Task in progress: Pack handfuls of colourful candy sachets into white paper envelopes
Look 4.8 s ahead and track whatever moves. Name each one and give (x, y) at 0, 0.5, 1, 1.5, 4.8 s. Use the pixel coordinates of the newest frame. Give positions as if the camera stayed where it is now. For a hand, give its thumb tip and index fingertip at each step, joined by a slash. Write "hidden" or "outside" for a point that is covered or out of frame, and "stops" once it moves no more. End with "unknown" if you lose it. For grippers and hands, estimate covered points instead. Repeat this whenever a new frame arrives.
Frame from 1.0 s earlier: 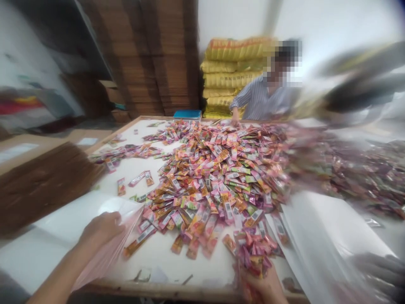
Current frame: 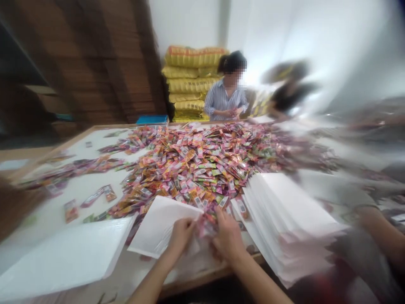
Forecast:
handful of colourful candy sachets: (208, 225) (205, 239) (202, 237) (211, 244) hidden
white paper envelope: (163, 227) (173, 211) (173, 212) (215, 191) (221, 265)
left hand: (198, 224)/(198, 233) (205, 213)/(207, 215) (190, 228)/(195, 226) (196, 220)/(197, 215) (227, 251)/(235, 242)
right hand: (209, 230)/(212, 209) (209, 231)/(204, 226) (209, 225)/(208, 224) (210, 226)/(212, 223) (230, 276)/(226, 263)

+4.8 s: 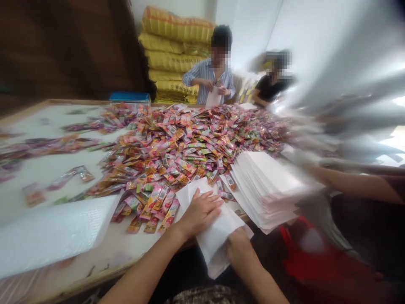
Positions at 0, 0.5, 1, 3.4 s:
left hand: (217, 213)/(224, 205) (198, 253)/(223, 242) (207, 257)/(217, 256) unknown
right hand: (220, 233)/(216, 224) (237, 245)/(230, 246) (266, 243)/(262, 248) (202, 175)/(200, 170)

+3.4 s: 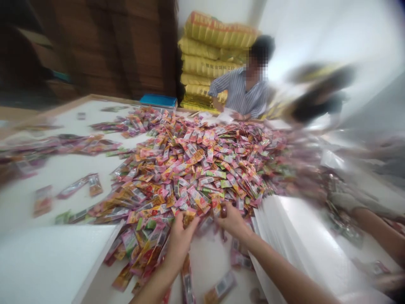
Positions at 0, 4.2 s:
few colourful candy sachets: (222, 212) (203, 215)
right hand: (219, 220)/(219, 210) (204, 217)/(205, 217)

